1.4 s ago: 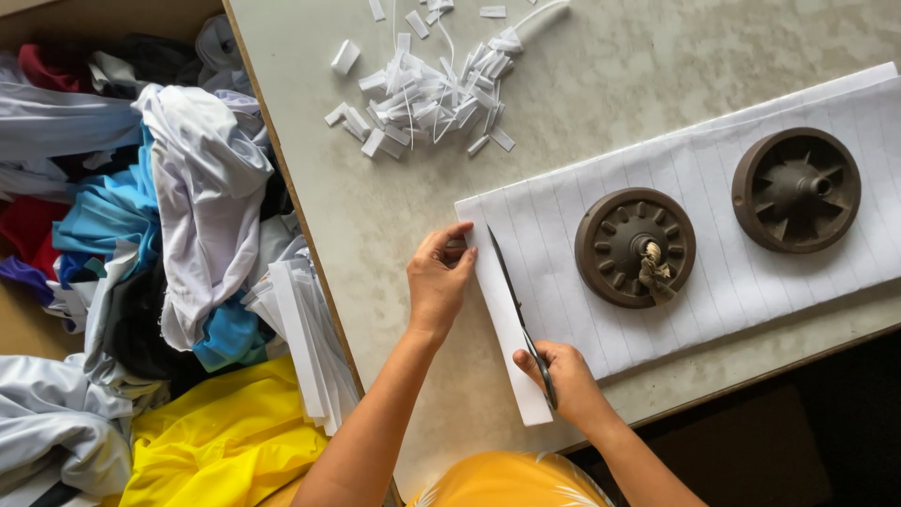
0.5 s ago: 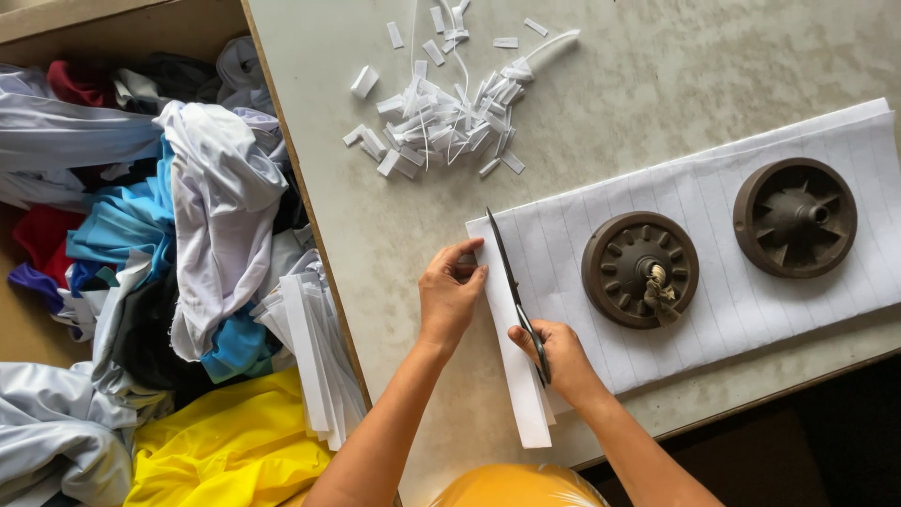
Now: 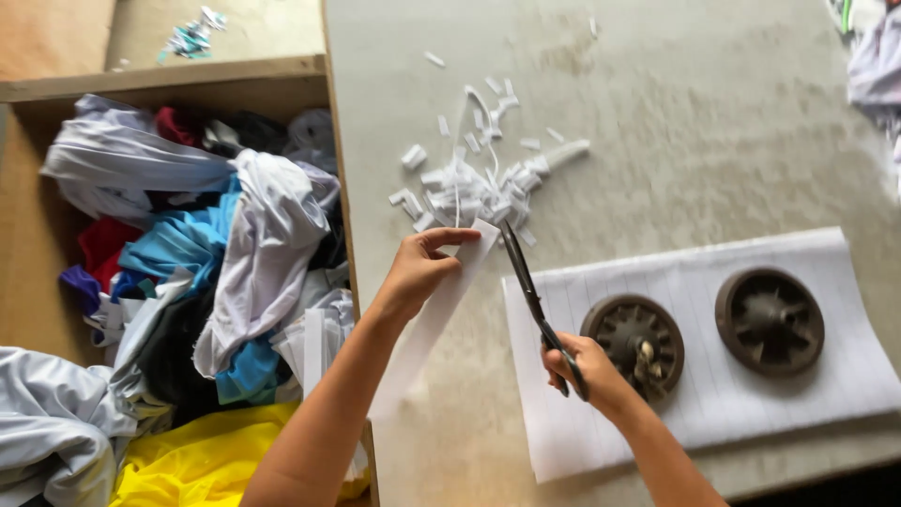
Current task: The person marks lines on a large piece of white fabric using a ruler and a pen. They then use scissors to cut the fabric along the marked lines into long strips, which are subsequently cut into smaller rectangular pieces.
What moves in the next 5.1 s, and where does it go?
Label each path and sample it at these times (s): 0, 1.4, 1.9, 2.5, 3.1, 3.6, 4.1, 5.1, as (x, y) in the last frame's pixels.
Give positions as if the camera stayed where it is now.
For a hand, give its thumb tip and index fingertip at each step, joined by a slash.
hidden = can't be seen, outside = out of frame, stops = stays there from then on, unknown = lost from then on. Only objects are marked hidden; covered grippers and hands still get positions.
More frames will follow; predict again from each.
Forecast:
large black scissors: (536, 310) (535, 267) (572, 177) (538, 434) (493, 447) (478, 443) (515, 458) outside
long white fabric strip: (431, 318) (400, 299) (454, 371) (375, 383) (402, 398) (383, 375) (306, 412) (324, 392)
left hand: (454, 274)/(473, 236) (437, 257)/(472, 226) (421, 408)/(435, 394) (344, 458)/(375, 429) (360, 465)/(403, 443) (354, 469)/(380, 429) (324, 474)/(328, 432) (467, 261)/(473, 251)
right hand: (543, 355)/(549, 370) (529, 309)/(544, 322) (546, 265)/(556, 246) (593, 499)/(572, 459) outside outside outside outside

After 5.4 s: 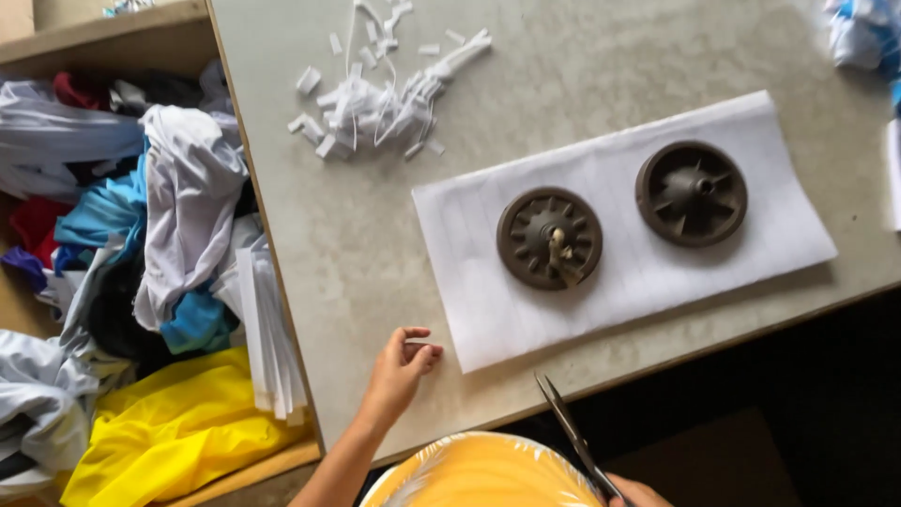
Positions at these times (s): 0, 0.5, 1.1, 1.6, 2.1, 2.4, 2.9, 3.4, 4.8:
large black scissors: (581, 448) (512, 414) (499, 416) (499, 417) (498, 412) (499, 414) (499, 412) (498, 409) (491, 380)
left hand: (427, 345)/(427, 332) (474, 356)/(452, 342) (468, 359)/(464, 349) (465, 357)/(464, 350) (466, 357)/(469, 345) (466, 359)/(465, 347) (466, 359)/(462, 333) (467, 360)/(462, 333) (456, 333)/(457, 317)
right hand: (613, 491)/(580, 470) (537, 454)/(521, 474) (512, 454)/(507, 473) (497, 455)/(508, 467) (498, 446)/(507, 466) (494, 447)/(506, 467) (498, 450)/(505, 469) (492, 441)/(506, 464) (480, 403)/(498, 430)

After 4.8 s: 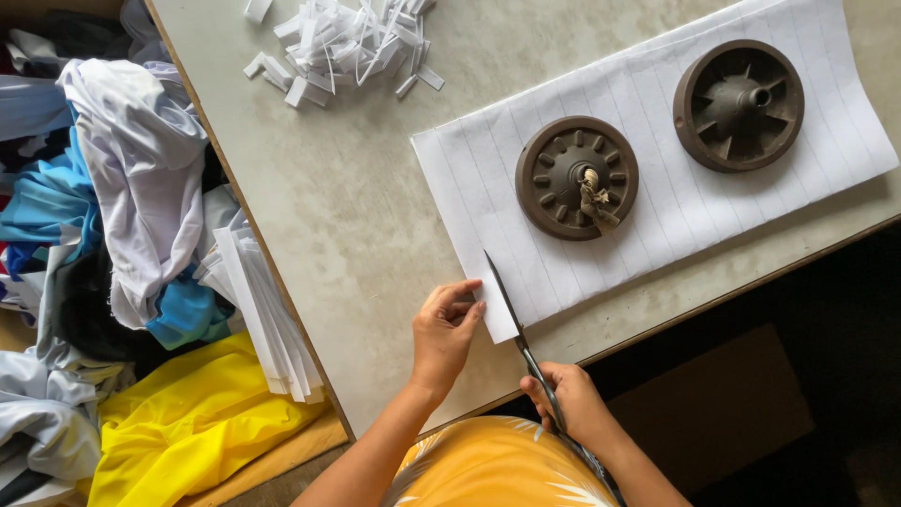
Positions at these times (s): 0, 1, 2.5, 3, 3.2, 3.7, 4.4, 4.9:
large black scissors: (525, 349) (514, 329) (495, 281) (495, 273) (490, 260) (484, 247) (492, 210) (471, 174)
long white fabric strip: (456, 239) (458, 248) (464, 259) (470, 262) (470, 266) (470, 266) (317, 249) (288, 231)
left hand: (482, 304)/(482, 286) (466, 281)/(465, 261) (451, 245)/(450, 222) (444, 207)/(442, 184) (444, 209)/(442, 186) (444, 212)/(440, 184) (329, 189)/(361, 143) (302, 173)/(356, 116)
right hand: (517, 376)/(538, 400) (505, 357)/(531, 382) (486, 308)/(525, 329) (483, 298)/(526, 319) (479, 285)/(523, 306) (473, 263)/(502, 293) (528, 261)/(541, 267) (502, 225)/(527, 229)

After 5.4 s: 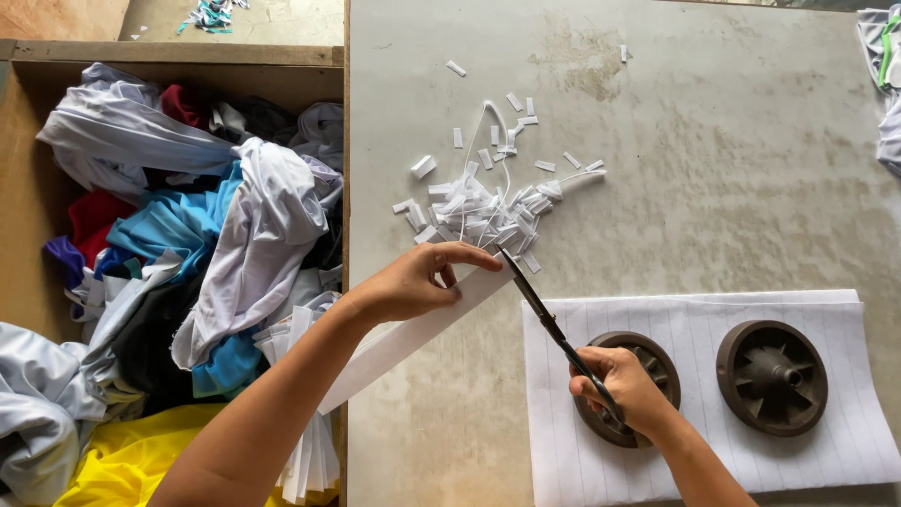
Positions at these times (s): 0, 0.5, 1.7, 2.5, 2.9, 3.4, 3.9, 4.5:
large black scissors: (558, 335) (569, 303) (524, 485) (497, 457) (547, 467) (576, 495) outside outside
long white fabric strip: (415, 335) (429, 374) (480, 319) (444, 291) (285, 374) (310, 379) stops
left hand: (448, 293)/(502, 271) (465, 342)/(511, 302) (369, 493)/(424, 464) (349, 471)/(387, 428) (291, 492)/(301, 429) (291, 397)/(303, 354) (477, 258)/(484, 230) (544, 486)/(526, 466)
right hand: (566, 384)/(585, 393) (548, 358)/(550, 352) outside outside outside outside outside outside

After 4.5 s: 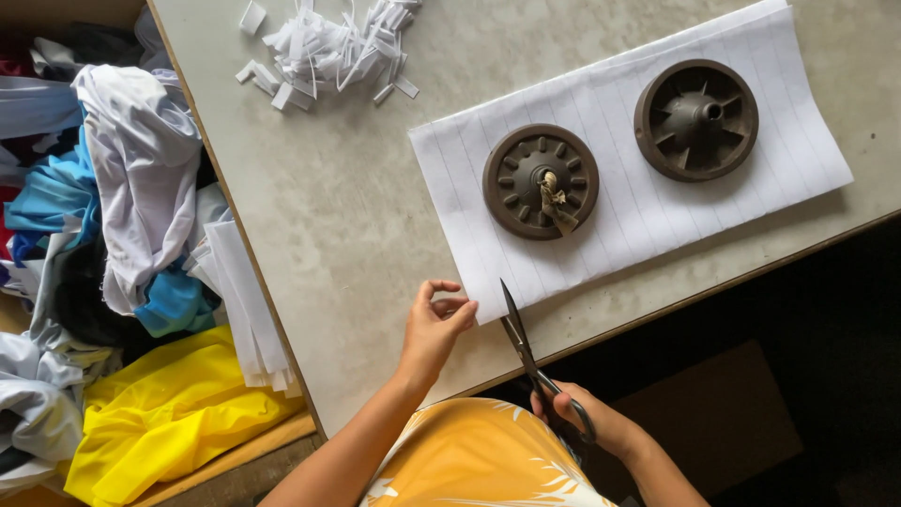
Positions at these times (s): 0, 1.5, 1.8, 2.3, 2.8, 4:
large black scissors: (531, 366) (517, 353) (517, 355) (517, 354) (516, 348) (511, 335)
left hand: (475, 304)/(457, 294) (485, 308)/(484, 296) (485, 308)/(483, 296) (485, 307)/(484, 296) (485, 308)/(483, 296) (472, 283)/(470, 271)
right hand: (566, 400)/(539, 417) (532, 389)/(531, 410) (519, 391)/(532, 410) (521, 392)/(529, 411) (514, 383)/(529, 404) (506, 364)/(528, 389)

